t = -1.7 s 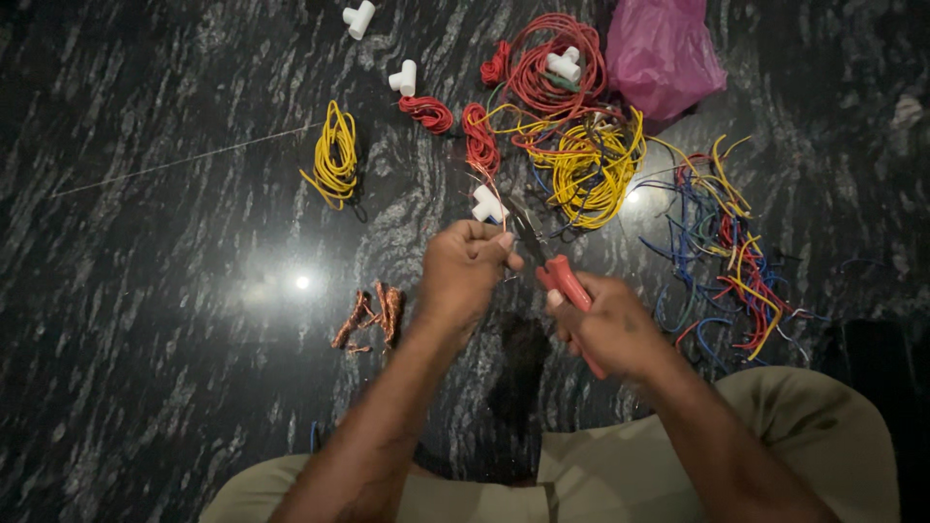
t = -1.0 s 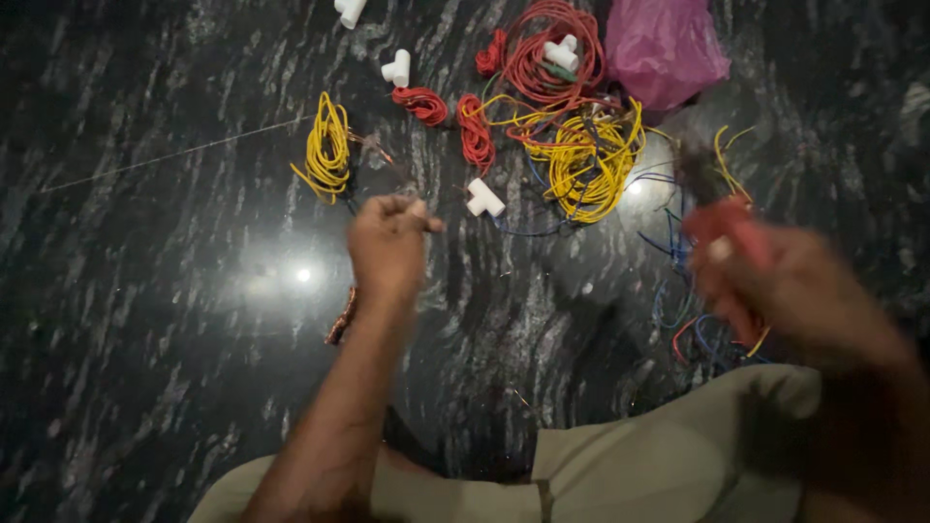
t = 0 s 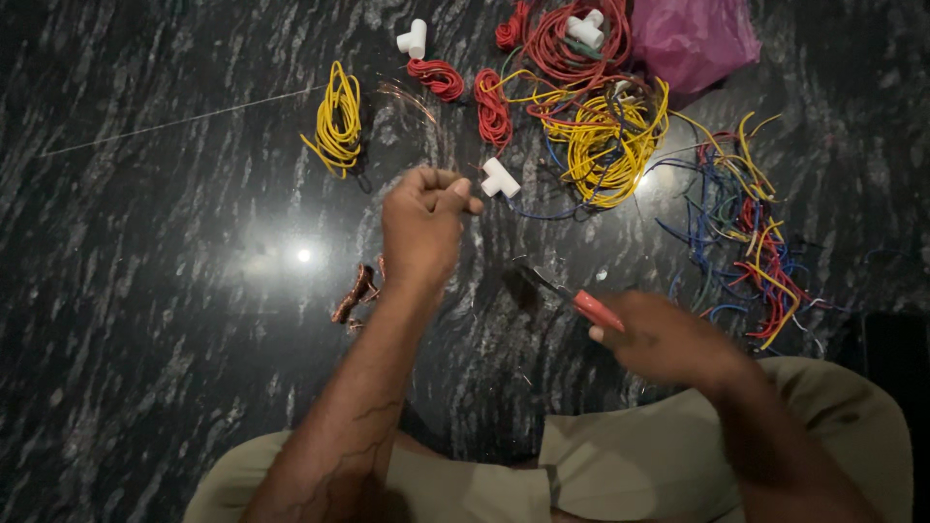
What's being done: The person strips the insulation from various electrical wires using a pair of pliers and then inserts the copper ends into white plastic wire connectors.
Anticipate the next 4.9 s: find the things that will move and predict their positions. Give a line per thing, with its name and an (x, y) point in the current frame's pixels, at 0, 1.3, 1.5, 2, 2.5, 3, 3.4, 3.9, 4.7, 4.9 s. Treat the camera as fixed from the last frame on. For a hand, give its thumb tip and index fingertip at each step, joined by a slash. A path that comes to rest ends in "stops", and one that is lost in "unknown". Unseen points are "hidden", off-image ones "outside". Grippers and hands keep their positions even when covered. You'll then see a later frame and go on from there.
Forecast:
red-handled pliers: (584, 302) (552, 339) (541, 341) (574, 320) (572, 314) (566, 245) (568, 228) (572, 232) (677, 176) (812, 142)
bunch of bare copper strands: (450, 157) (458, 156) (463, 156) (468, 164) (480, 173) (498, 185) (501, 188) (505, 187) (559, 220) (489, 186)
left hand: (463, 182)/(463, 180) (470, 183)/(470, 182) (472, 186)/(470, 186) (477, 192)/(476, 191) (484, 196)/(485, 196) (506, 210)/(498, 216) (505, 212)/(499, 219) (510, 209)/(505, 213) (557, 248)/(555, 249) (490, 213)/(496, 216)
right hand: (599, 341)/(612, 333) (582, 379)/(572, 359) (556, 369)/(559, 359) (588, 359)/(596, 343) (599, 360)/(593, 354) (575, 285)/(568, 262) (577, 263)/(581, 209) (573, 255)/(584, 240) (652, 196)/(644, 208) (760, 166)/(761, 181)

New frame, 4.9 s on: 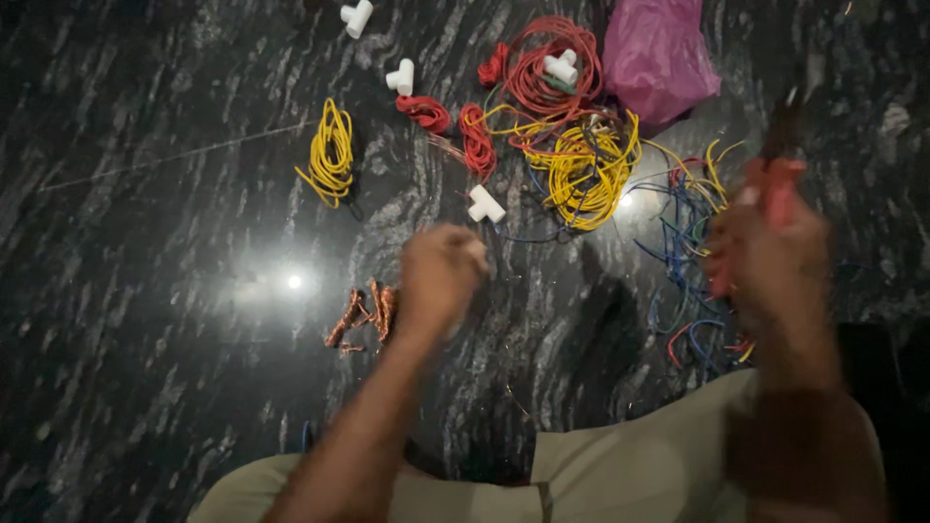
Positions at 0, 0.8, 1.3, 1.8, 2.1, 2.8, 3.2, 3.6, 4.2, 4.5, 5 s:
red-handled pliers: (773, 177) (557, 340) (563, 333) (557, 278) (558, 272) stops
bunch of bare copper strands: (477, 218) (424, 188) (458, 202) (493, 225) (494, 226) (496, 230) stops
left hand: (478, 243)/(484, 247) (436, 212)/(439, 209) (463, 226)/(466, 221) (498, 248)/(502, 252) stops
right hand: (728, 199)/(730, 213) (568, 368)/(584, 360) (578, 368)/(582, 353) (564, 313)/(552, 274) (563, 301)/(556, 261) (558, 299)/(552, 259) (563, 302)/(557, 267) (557, 303)/(552, 284) stops

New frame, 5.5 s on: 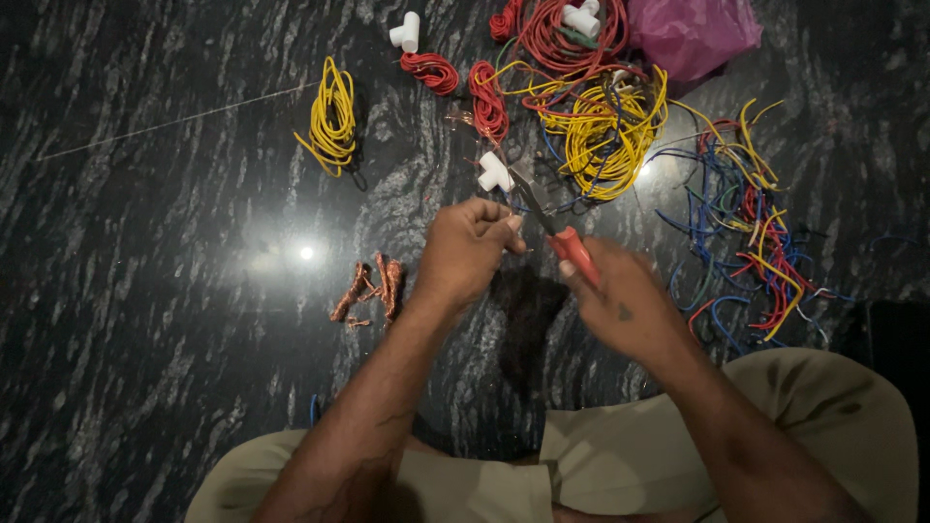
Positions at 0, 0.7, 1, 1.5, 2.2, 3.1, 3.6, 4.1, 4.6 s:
red-handled pliers: (565, 240) (653, 192) (624, 226) (570, 239) (587, 227) (577, 284) (579, 294) (593, 259) (584, 235)
bunch of bare copper strands: (513, 196) (536, 211) (509, 202) (515, 195) (522, 196) (443, 150) (459, 159) (474, 167) (508, 186)
left hand: (517, 220)/(519, 225) (529, 237)/(528, 243) (513, 226)/(516, 229) (516, 221)/(519, 223) (529, 218)/(531, 225) (454, 178)/(458, 178) (466, 182)/(471, 184) (480, 193)/(484, 195) (514, 212)/(514, 215)
right hand: (568, 271)/(571, 253) (636, 211)/(624, 205) (629, 245)/(613, 241) (570, 269)/(559, 251) (585, 259)/(574, 243) (609, 318)/(601, 304) (617, 322)/(600, 306) (629, 298)/(594, 271) (597, 269)/(582, 226)

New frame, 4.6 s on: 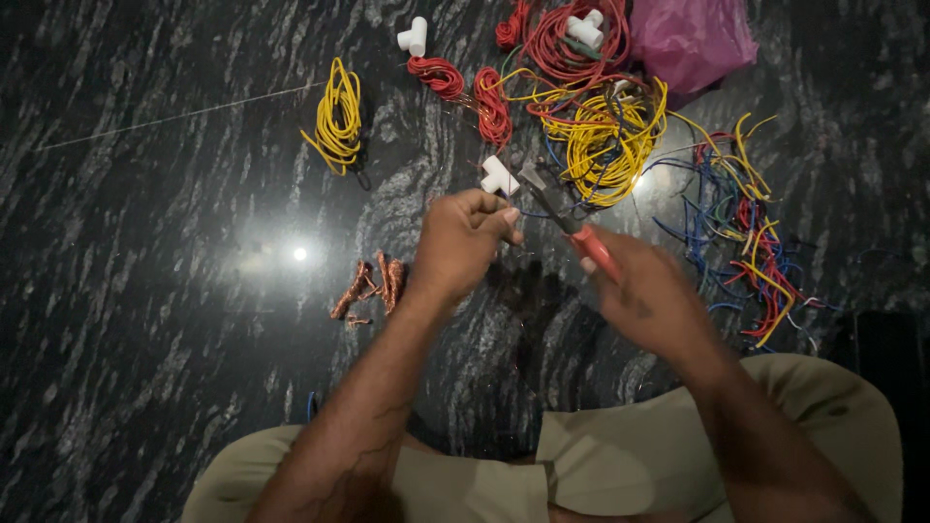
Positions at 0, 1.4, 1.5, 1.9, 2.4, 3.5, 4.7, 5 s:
red-handled pliers: (583, 237) (586, 234) (586, 237) (633, 212) (577, 243) stops
bunch of bare copper strands: (509, 187) (523, 191) (526, 192) (521, 203) stops
left hand: (514, 213)/(514, 216) (523, 217)/(522, 224) (524, 220)/(524, 225) (527, 232)/(528, 235) (523, 230)/(523, 231) (523, 226)/(524, 228) stops
right hand: (596, 270)/(581, 228) (590, 261)/(584, 245) (585, 263)/(586, 239) (623, 241)/(614, 233) (583, 273)/(571, 255) stops

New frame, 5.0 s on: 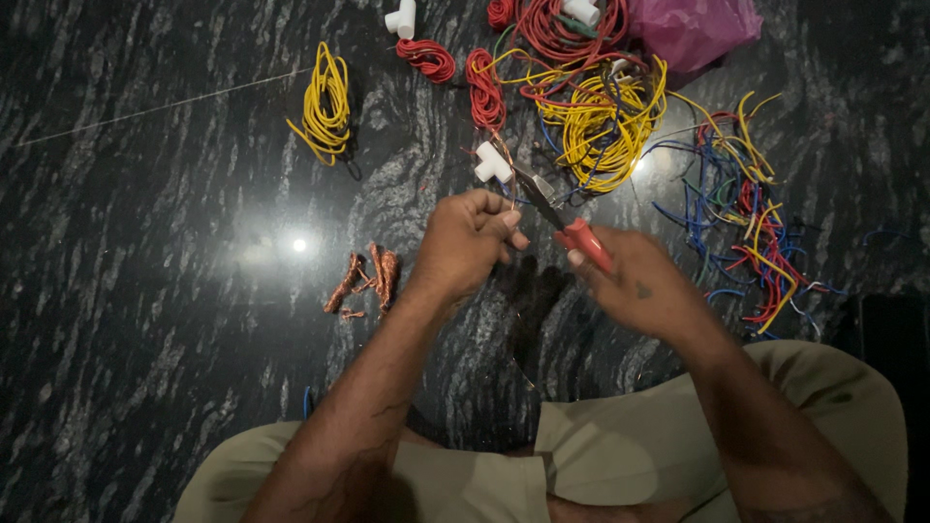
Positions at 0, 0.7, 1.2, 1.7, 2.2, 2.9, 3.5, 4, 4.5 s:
red-handled pliers: (573, 234) (574, 231) (576, 231) (574, 233) (574, 235) (578, 232) (575, 238) (570, 237) (652, 183)
right hand: (574, 261)/(567, 244) (573, 258)/(567, 243) (572, 257)/(565, 244) (571, 258)/(565, 246) (572, 259)/(565, 247) (577, 262)/(563, 246) (577, 261)/(561, 252) (571, 262)/(554, 250) (634, 207)/(626, 207)

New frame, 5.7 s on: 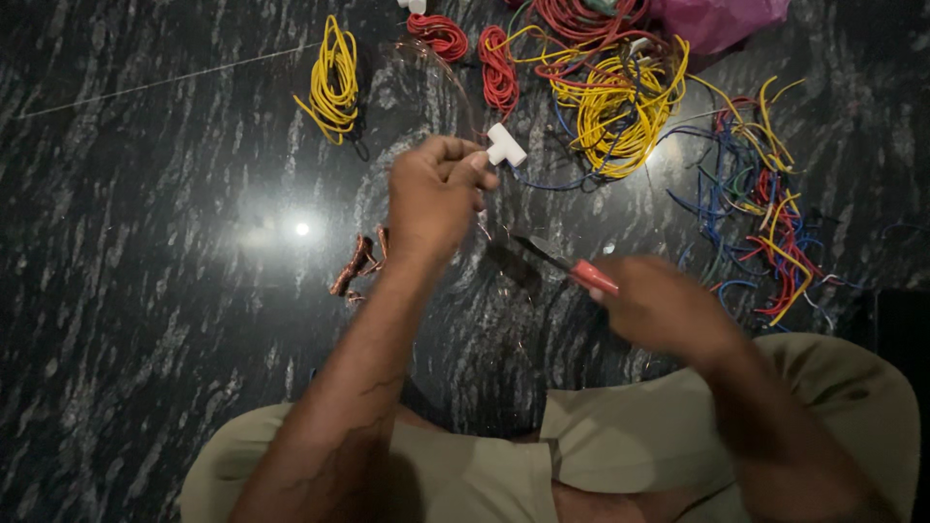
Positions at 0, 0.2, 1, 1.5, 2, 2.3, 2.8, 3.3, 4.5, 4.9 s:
red-handled pliers: (583, 272) (611, 263) (599, 216) (595, 219) (595, 223) (589, 228) (588, 229) (601, 217) (585, 272) (604, 244)
bunch of bare copper strands: (474, 131) (488, 136) (522, 165) (525, 165) (502, 144) (504, 146) (514, 150) (531, 163) (469, 129) (505, 151)
left hand: (480, 157)/(484, 156) (493, 161)/(496, 160) (528, 192)/(528, 195) (530, 189)/(532, 194) (511, 172)/(516, 170) (516, 171)/(517, 171) (521, 179)/(525, 177) (533, 186)/(537, 185) (478, 155)/(482, 155) (510, 176)/(514, 176)
right hand: (615, 302)/(595, 286) (637, 300)/(610, 274) (605, 245)/(590, 213) (600, 244)/(587, 226) (598, 252)/(585, 233) (588, 249)/(575, 234) (587, 258)/(577, 235) (588, 250)/(579, 239) (616, 301)/(605, 285) (622, 291)/(599, 267)

